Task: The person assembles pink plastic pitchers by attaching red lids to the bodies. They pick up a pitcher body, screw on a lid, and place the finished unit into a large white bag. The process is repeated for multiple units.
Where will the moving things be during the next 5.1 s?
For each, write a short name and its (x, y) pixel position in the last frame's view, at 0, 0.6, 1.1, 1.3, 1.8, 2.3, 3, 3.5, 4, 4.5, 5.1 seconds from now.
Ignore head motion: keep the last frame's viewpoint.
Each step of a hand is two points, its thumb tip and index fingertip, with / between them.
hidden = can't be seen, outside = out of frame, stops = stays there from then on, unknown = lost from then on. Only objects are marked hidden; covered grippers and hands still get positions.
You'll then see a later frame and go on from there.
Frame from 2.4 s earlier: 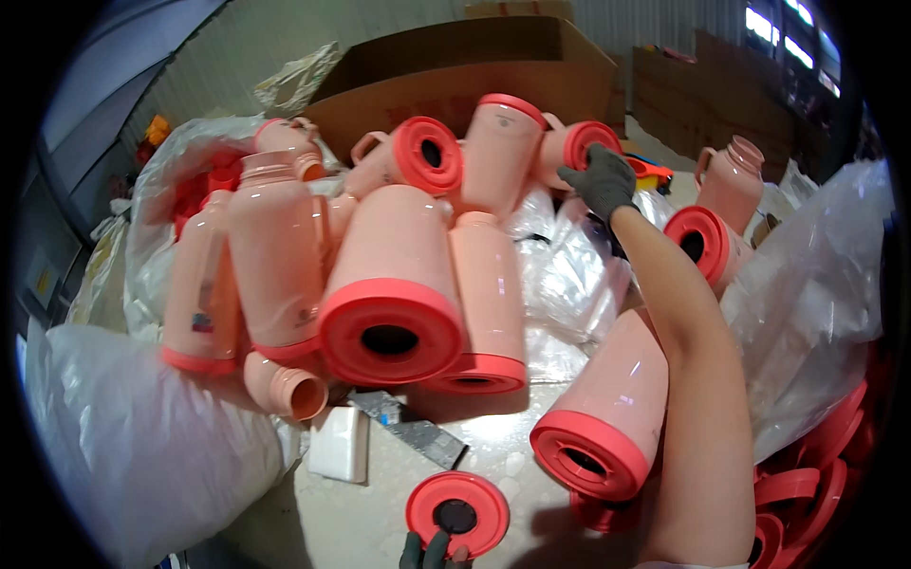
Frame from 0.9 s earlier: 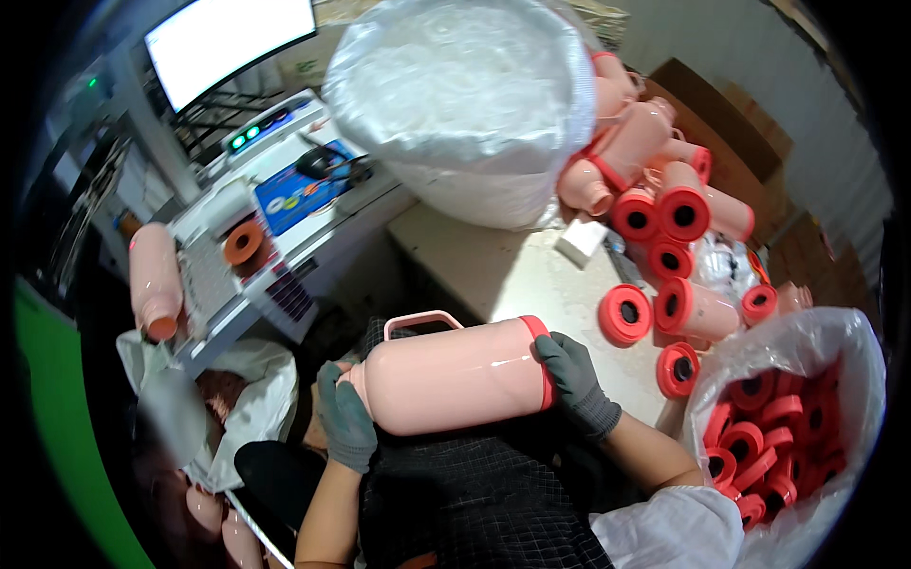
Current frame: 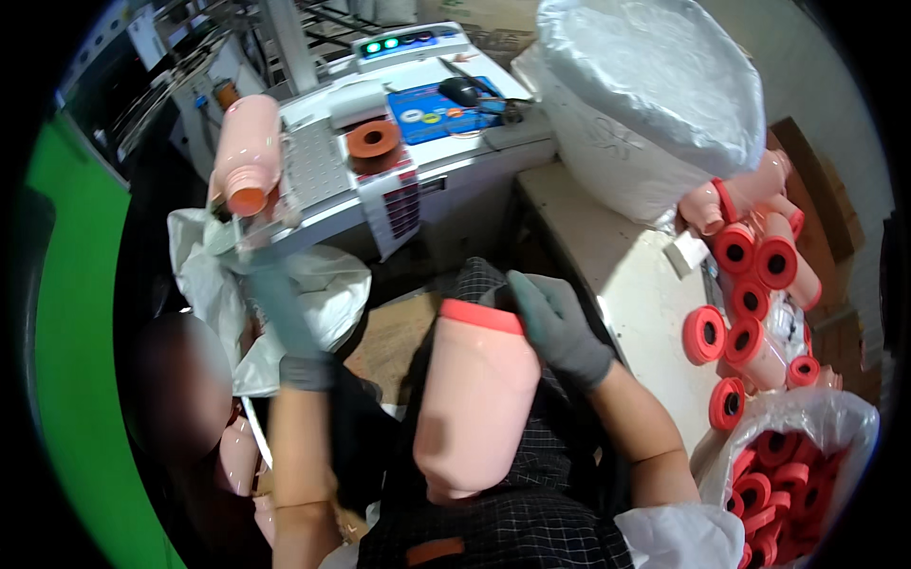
pink pitcher body: (474, 405) (430, 430) (401, 429) (378, 434) (377, 430) (421, 422) (450, 384) (479, 379) (500, 309) (483, 404) (494, 372)
red screw-on lid: (484, 316) (415, 355) (367, 359) (361, 354) (378, 349) (396, 345) (459, 309) (511, 302) (547, 228) (517, 273) (675, 285)
left hand: (362, 277)/(380, 261) (330, 303)/(337, 270) (348, 371)/(356, 358) (358, 349)/(353, 344) (374, 341)/(362, 332) (402, 342)/(407, 321) (440, 316)/(426, 300) (459, 310)/(451, 297) (474, 245)/(475, 222) (505, 278)/(481, 252) (435, 366)/(439, 361)
right hand: (509, 287)/(495, 301) (480, 292)/(460, 323) (456, 419)/(446, 387) (391, 457)/(379, 425) (397, 450)/(382, 433) (442, 432)/(425, 417) (424, 433)/(410, 405) (483, 411)/(477, 385) (523, 360)/(512, 354) (439, 452)/(443, 451) (511, 441)/(523, 382)

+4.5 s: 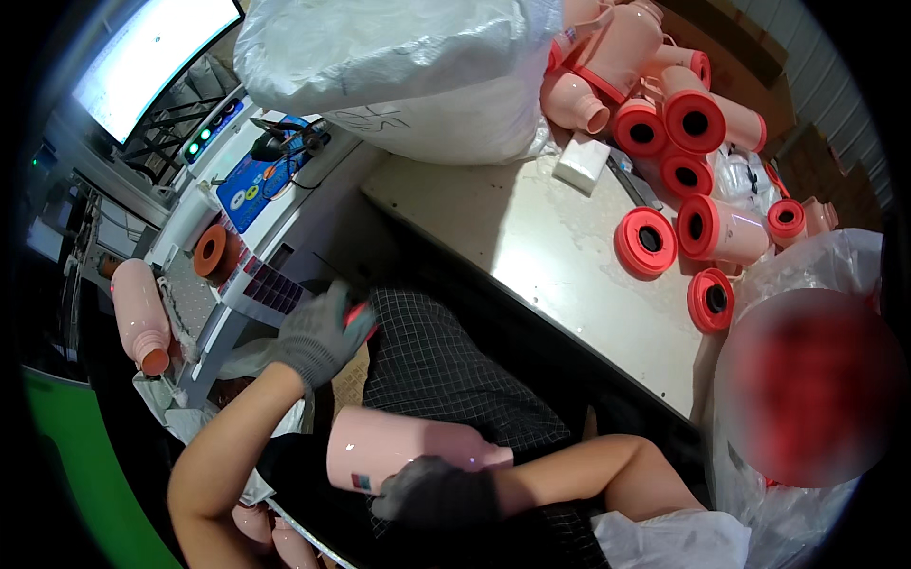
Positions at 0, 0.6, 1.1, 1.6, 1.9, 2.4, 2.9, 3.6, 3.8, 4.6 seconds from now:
pink pitcher body: (406, 450) (379, 428) (403, 353) (548, 255) (381, 286) (128, 329) stops
pink pitcher body: (139, 313) (139, 313) (139, 313) (139, 313) (129, 328) (242, 547) (305, 540) (309, 514) (334, 506) (372, 516)
red screw-on lid: (359, 319) (488, 336) stops
left hand: (369, 317)/(340, 302) (346, 434)/(353, 424) (268, 402)/(246, 384) (194, 398)/(154, 404) (172, 366)/(154, 346) (274, 538)/(238, 544) (304, 528)/(273, 500) (253, 533)/(244, 501) (243, 503)/(251, 479) (288, 515)/(300, 513)
right hand: (388, 508)/(393, 505) (432, 485)/(413, 427) (489, 402)/(490, 309) (620, 286)/(619, 243) (491, 305)/(474, 243) (190, 357)/(141, 320) (171, 364)/(138, 358) (381, 336)/(374, 305) (501, 365)/(508, 355) (471, 347)/(485, 344)

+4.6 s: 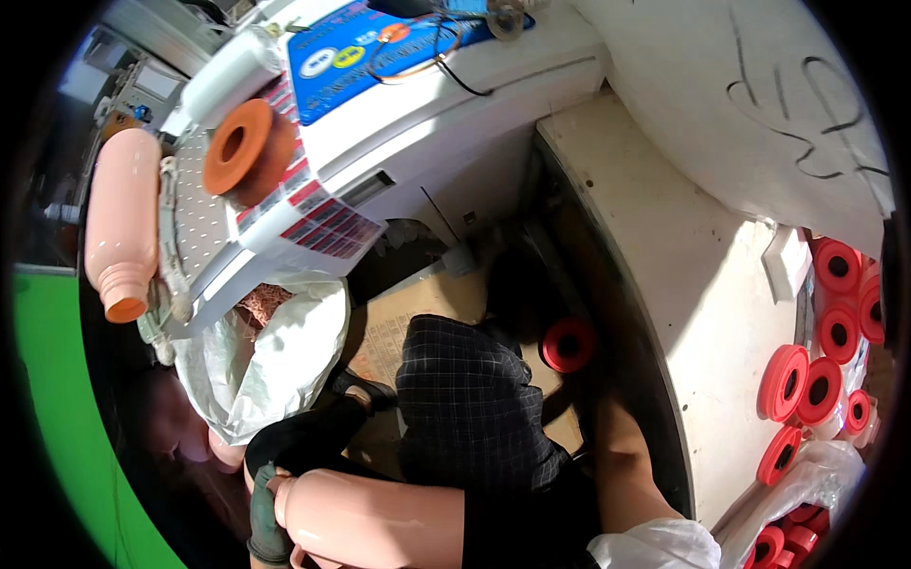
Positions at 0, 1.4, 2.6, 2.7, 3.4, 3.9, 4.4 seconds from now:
pink pitcher body: (377, 523) (351, 459) (395, 558) (390, 546) (387, 526) (432, 558) (470, 568)
red screw-on lid: (568, 346) (401, 478) outside outside (552, 489) (598, 544) (615, 506)
left hand: (276, 476)/(291, 478) (286, 459)/(306, 440) (273, 510)/(281, 490) (274, 503)/(287, 486) (298, 492)/(294, 476) (284, 503)/(287, 479) (299, 475)/(283, 439)
right hand: (550, 343)/(562, 345) (446, 496)/(454, 415) outside/(464, 503) outside/(420, 539) (745, 561)/(689, 515) (699, 527)/(570, 470) outside/(632, 535)

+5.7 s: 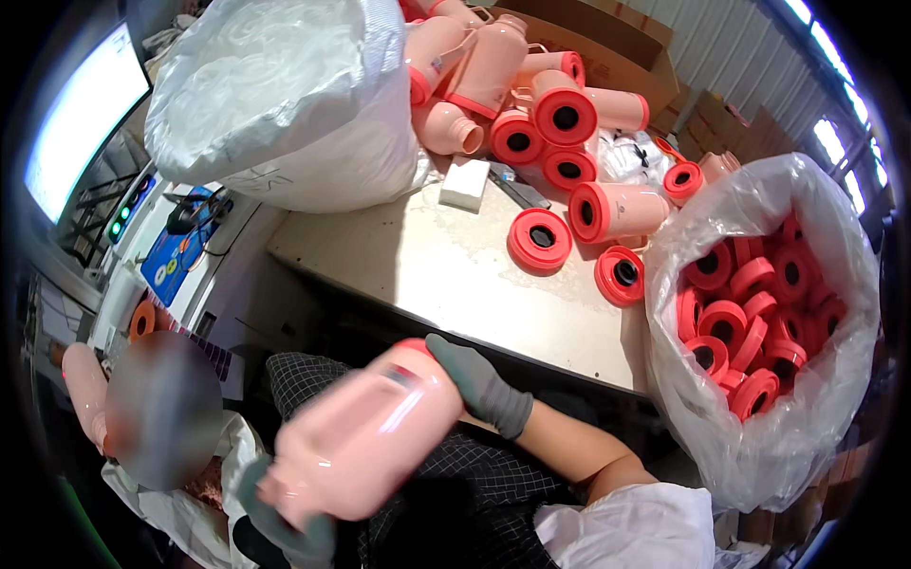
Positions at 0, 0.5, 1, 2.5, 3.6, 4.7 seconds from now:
pink pitcher body: (367, 434) (694, 130) (629, 130) stops
red screw-on lid: (421, 350) (669, 185) (637, 163) stops
pink pitcher with red lid: (562, 108) (562, 108) (562, 108) (572, 108) (614, 85) (580, 112)
pink pitcher with red lid: (431, 54) (431, 54) (431, 54) (431, 54) (431, 54) (442, 39)
left hand: (307, 496)/(274, 447) (365, 459)/(319, 403) (321, 440)/(290, 415) (332, 465)/(304, 456) (351, 477)/(324, 467) (342, 480)/(322, 469)
right hand: (443, 350)/(426, 349) (693, 199)/(677, 184) (672, 189)/(676, 181) (587, 128)/(609, 99) (626, 109)/(626, 111) (428, 99)/(460, 65)

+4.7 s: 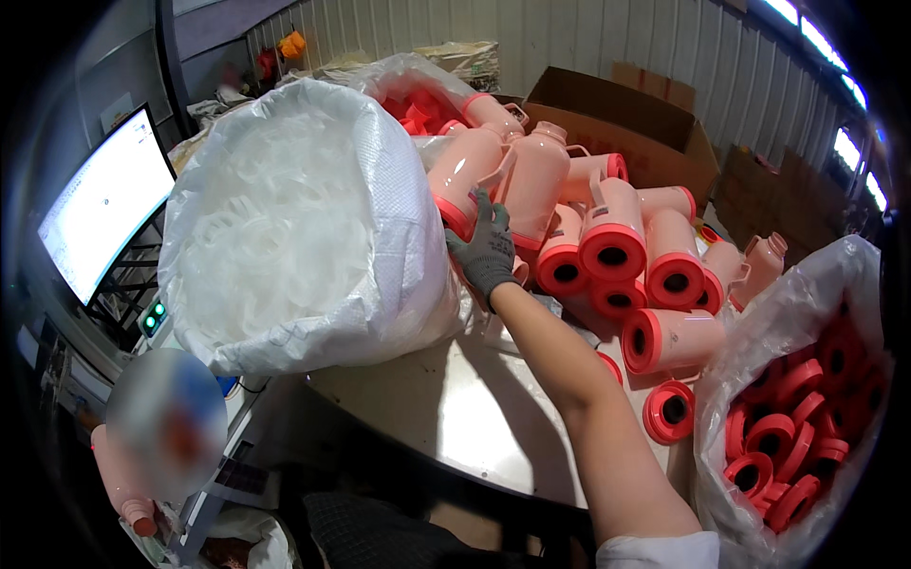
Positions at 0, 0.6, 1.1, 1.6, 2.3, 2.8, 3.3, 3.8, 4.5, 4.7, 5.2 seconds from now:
pink pitcher with red lid: (464, 176) (472, 173) (547, 144) (549, 291) outside outside outside outside outside outside outside
left hand: outside outside outside outside outside outside/(284, 557) (275, 567)/(272, 551) outside/(265, 568) outside/(216, 566) outside/(223, 549) outside
right hand: (456, 233)/(486, 191) (459, 215)/(501, 170) (590, 200)/(551, 191) (600, 343)/(639, 296) (464, 517)/(437, 501) (351, 532)/(344, 544) (323, 548)/outside (315, 552)/(324, 563) (316, 545)/(337, 559) (314, 547)/outside outside

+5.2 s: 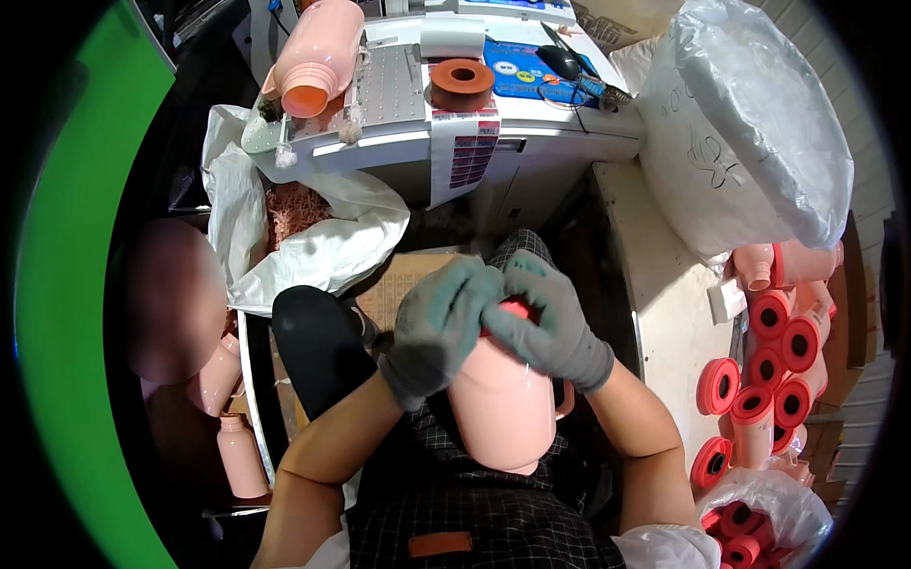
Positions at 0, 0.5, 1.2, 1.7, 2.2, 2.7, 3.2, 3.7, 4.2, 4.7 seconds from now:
pink pitcher with red lid: (503, 391) (520, 396) (489, 406) (499, 433) (512, 400) (513, 409) (490, 418) (523, 365) (448, 368) (466, 393)
left hand: (484, 302)/(485, 275) (418, 269)/(460, 223) (445, 433)/(435, 378) (445, 421)/(434, 390) (454, 315)/(459, 322) (458, 332)/(474, 310) (429, 403)/(404, 365) (217, 249)/(211, 209) (376, 281)/(404, 295) (327, 282)/(353, 228)
right hand: (500, 307)/(492, 299) (576, 289)/(563, 326) (525, 374)/(509, 349) (536, 461)/(532, 366) (577, 269)/(547, 269) (536, 287)/(517, 307) (536, 477)/(496, 355) (588, 371)/(520, 317) (474, 392)/(503, 308) (523, 285)/(482, 313)

